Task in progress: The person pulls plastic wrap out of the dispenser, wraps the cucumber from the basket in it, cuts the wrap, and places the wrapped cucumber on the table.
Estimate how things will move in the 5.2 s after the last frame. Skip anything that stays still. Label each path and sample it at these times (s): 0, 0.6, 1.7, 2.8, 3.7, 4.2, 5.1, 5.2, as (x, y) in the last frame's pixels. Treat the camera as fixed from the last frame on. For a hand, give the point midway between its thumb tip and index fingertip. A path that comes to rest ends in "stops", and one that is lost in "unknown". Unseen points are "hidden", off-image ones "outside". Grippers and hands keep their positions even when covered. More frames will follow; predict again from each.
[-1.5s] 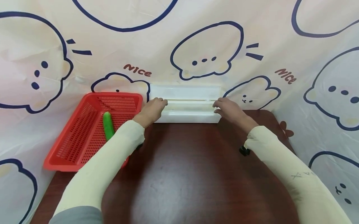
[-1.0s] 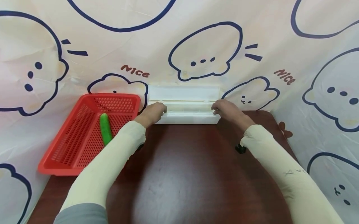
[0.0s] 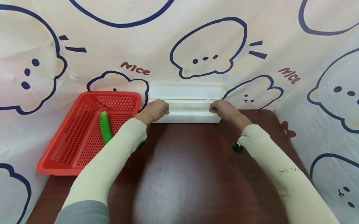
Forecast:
left hand: (165, 113) (165, 113) (163, 110) (162, 108) (159, 109) (161, 109) (158, 106) (158, 106)

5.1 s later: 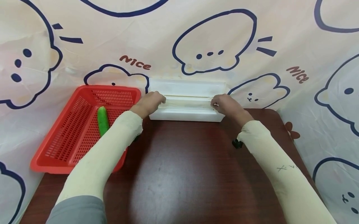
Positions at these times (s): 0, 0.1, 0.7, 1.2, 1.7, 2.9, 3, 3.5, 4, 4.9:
clear plastic wrap: (188, 105) (188, 105) (188, 104) (186, 104) (187, 104) (187, 102) (187, 102) (187, 101) (188, 100) (188, 96)
left hand: (159, 103) (159, 104) (159, 104) (159, 105) (158, 105) (155, 97) (155, 96) (154, 93) (153, 90) (151, 82)
right hand: (209, 107) (208, 108) (209, 109) (206, 107) (207, 108) (209, 102) (210, 101) (211, 97) (213, 96) (216, 88)

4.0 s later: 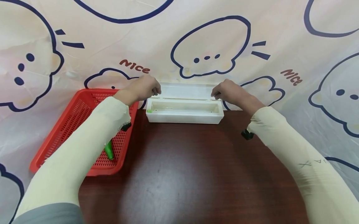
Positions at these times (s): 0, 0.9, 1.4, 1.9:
clear plastic wrap: (186, 102) (187, 98) (187, 95) (187, 93)
left hand: (152, 93) (150, 84) (150, 81) (147, 75)
right hand: (210, 98) (213, 90) (216, 86) (220, 82)

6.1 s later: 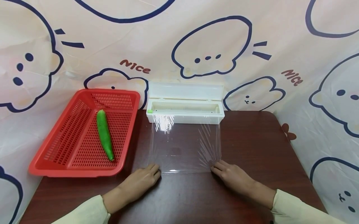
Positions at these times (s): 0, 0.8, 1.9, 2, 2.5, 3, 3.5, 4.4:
right hand: (212, 170) (213, 172) (212, 166) (213, 162) (214, 157) (213, 163) (214, 163) (217, 165)

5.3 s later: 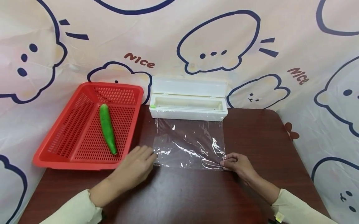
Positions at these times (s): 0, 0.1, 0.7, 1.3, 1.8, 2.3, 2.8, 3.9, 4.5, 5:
green cucumber: (107, 129) (107, 129) (107, 129) (107, 129) (107, 129) (107, 129) (108, 128) (106, 107) (105, 96) (123, 94)
left hand: (150, 161) (148, 155) (153, 168) (153, 170) (149, 156) (100, 124) (107, 133) (101, 115) (99, 104) (116, 102)

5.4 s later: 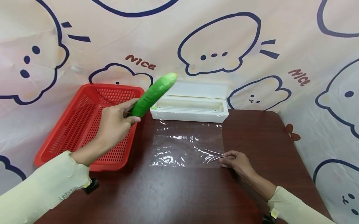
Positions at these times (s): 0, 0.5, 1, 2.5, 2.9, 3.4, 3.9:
green cucumber: (149, 100) (177, 120) (192, 134) (190, 148) stops
left hand: (136, 108) (163, 125) (177, 136) (179, 148) (180, 150) (179, 150) (179, 147)

